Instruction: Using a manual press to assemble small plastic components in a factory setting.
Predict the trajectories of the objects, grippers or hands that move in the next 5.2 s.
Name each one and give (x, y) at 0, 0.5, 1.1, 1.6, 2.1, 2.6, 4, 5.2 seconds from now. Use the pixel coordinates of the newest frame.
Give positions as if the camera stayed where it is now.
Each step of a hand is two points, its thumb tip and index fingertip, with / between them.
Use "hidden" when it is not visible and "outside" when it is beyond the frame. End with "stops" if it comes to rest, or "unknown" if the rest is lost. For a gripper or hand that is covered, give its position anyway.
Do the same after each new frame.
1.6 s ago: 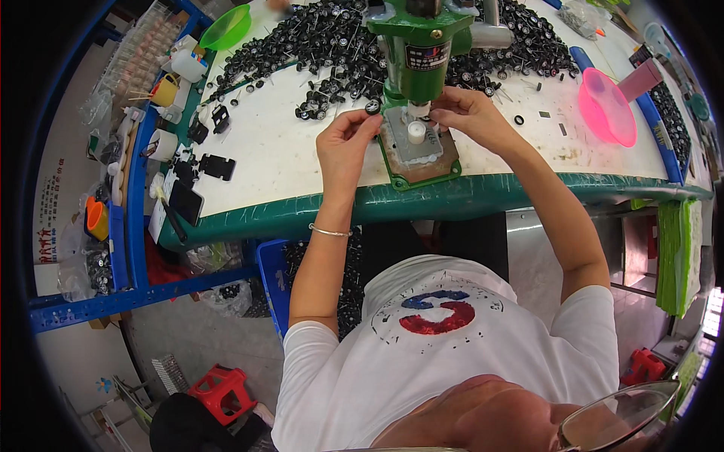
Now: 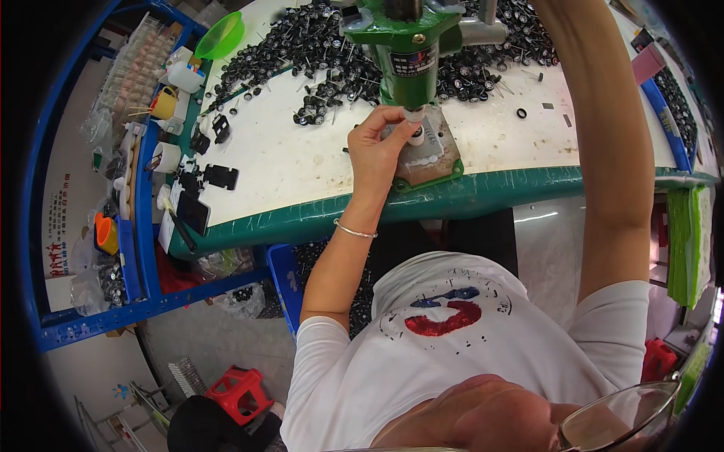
metal press lever: hidden (527, 15) outside (489, 2) (489, 2) (489, 2) (489, 2) hidden
black toy wheel with axle: (412, 116) (416, 121) (393, 101) (361, 126) (361, 126) hidden hidden hidden
small black toy wheel: (416, 132) (416, 132) (401, 126) hidden hidden hidden hidden hidden
black toy wheel with axle: hidden hidden hidden hidden (346, 101) (375, 114) (396, 115) (418, 115)
small black toy wheel: hidden hidden hidden hidden (446, 94) (416, 130) stops
left hand: (419, 122)/(416, 115) (420, 126)/(417, 117) (395, 113)/(391, 106) (342, 119)/(340, 118) (342, 110)/(339, 108) (375, 124)/(372, 117) (395, 126)/(392, 117) (424, 123)/(420, 115)

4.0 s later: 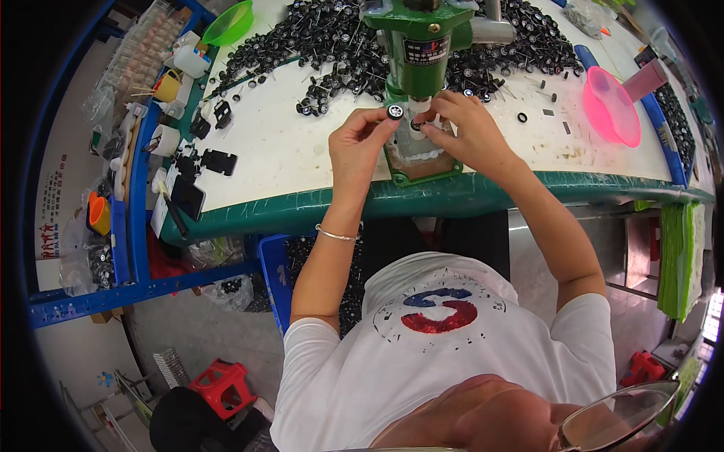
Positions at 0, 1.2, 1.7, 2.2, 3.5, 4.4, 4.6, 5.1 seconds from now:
metal press lever: (493, 9) hidden (536, 10) (494, 3) stops
black toy wheel with axle: (395, 112) (417, 112) (415, 114) (399, 98) hidden hidden hidden hidden
left hand: (393, 123)/(391, 114) (422, 120)/(419, 113) (419, 124)/(416, 116) (401, 108)/(397, 103) (284, 245)/(277, 222) (372, 181)/(374, 168) (357, 169)/(359, 160) (334, 122)/(328, 113)

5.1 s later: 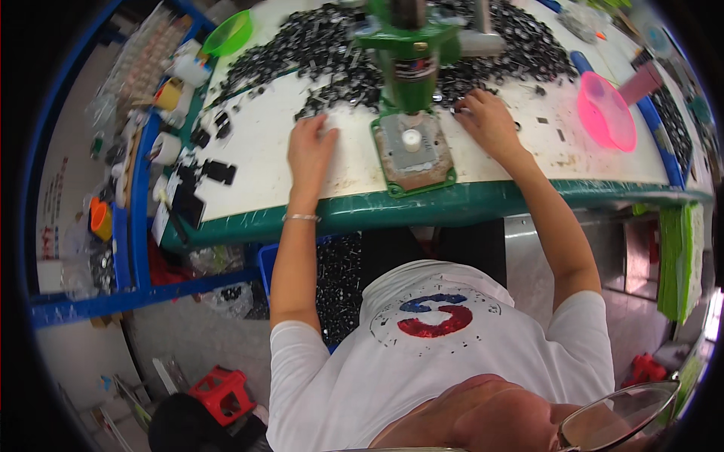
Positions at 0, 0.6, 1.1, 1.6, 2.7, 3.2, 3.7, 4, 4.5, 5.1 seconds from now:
metal press lever: (482, 15) (482, 15) (482, 15) (482, 15) (486, 19) (488, 32) (505, 31) (504, 34) (491, 8) (486, 22)
black toy wheel with axle: hidden (339, 123) (340, 125) (361, 123) (413, 124) (411, 123) (411, 125) (415, 127) (416, 122) (361, 149)
small black toy wheel: (456, 110) (463, 122) (427, 123) (414, 136) (415, 138) (415, 138) (415, 138) (415, 138) (415, 138) (341, 166)
left hand: (334, 131)/(328, 123) (341, 129)/(334, 125) (338, 123)/(334, 119) (351, 124)/(358, 108) (416, 126)/(415, 119) (416, 127)/(415, 118) (414, 132)/(413, 123) (419, 131)/(418, 124) (419, 125)/(418, 117) (345, 127)/(338, 134)
right hand: (463, 117)/(464, 109) (468, 128)/(467, 117) (433, 129)/(430, 112) (419, 146)/(412, 131) unknown

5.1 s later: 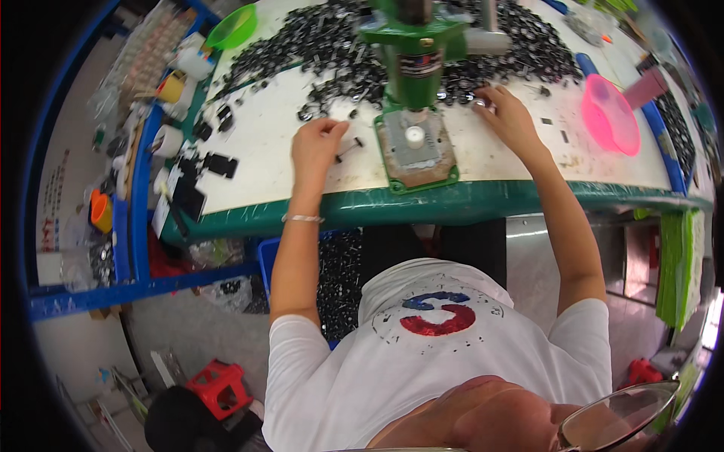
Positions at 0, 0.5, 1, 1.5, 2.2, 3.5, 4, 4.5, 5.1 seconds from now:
metal press lever: (489, 15) (489, 15) (489, 15) (489, 15) (489, 15) (499, 25) (520, 28) (489, 11) (491, 13)
black toy wheel with axle: hidden (351, 115) (354, 118) (367, 133) (383, 126) (414, 122) (416, 123) (400, 113) (351, 136)
small black toy wheel: (480, 102) (483, 111) (467, 117) (471, 125) (414, 132) (418, 135) (418, 135) (393, 134) (330, 153)
left hand: (345, 124)/(338, 131) (351, 122)/(345, 121) (357, 126)/(354, 122) (369, 140)/(367, 133) (386, 135)/(385, 126) (417, 130)/(416, 122) (419, 133)/(418, 124) (398, 124)/(396, 119) (327, 118)/(323, 109)
right hand: (478, 107)/(479, 98) (482, 117)/(477, 106) (462, 122)/(462, 116) (472, 134)/(469, 121) (416, 127)/(415, 120) unknown

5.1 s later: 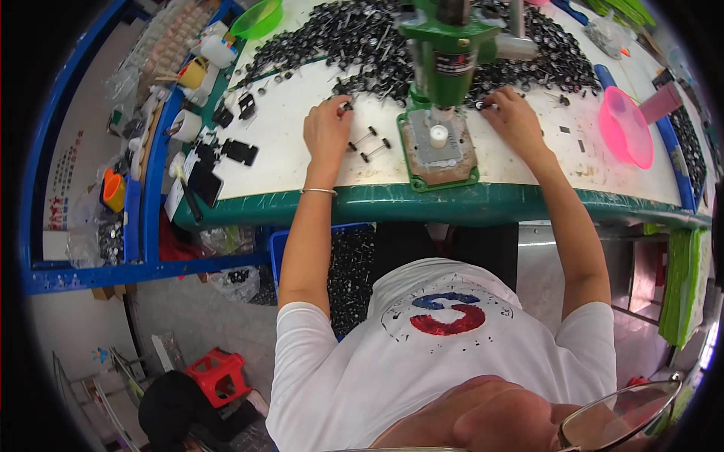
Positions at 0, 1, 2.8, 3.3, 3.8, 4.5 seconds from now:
metal press lever: (517, 18) (517, 18) hidden (521, 37) (523, 29) (507, 24)
black toy wheel with axle: (346, 106) (367, 108) (436, 118) (430, 123) (435, 116) hidden
small black toy wheel: (482, 105) (437, 129) (438, 134) (438, 134) (439, 132) hidden
left hand: (349, 112)/(346, 104) (370, 115)/(368, 102) (439, 125)/(439, 119) (433, 132)/(433, 124) (434, 124)/(433, 114) (373, 123)/(369, 115)
right hand: (488, 112)/(489, 103) (442, 138)/(436, 122) unknown

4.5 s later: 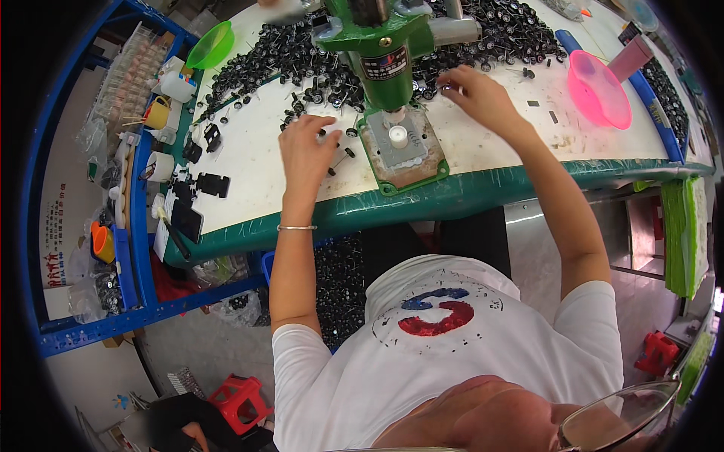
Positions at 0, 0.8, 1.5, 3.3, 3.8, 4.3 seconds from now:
black toy wheel with axle: hidden (349, 126) (365, 117) (400, 125) (353, 118) (334, 129)
small black toy wheel: (445, 87) (398, 129) (397, 132) (402, 135) (353, 151) hidden
left hand: (336, 133)/(331, 125) (344, 128)/(344, 127) (366, 127)/(362, 120) (401, 127)/(396, 121) (351, 127)/(347, 125) (315, 134)/(311, 134)
right hand: (444, 88)/(442, 80) (404, 139)/(400, 125) (398, 140)/(396, 124) unknown

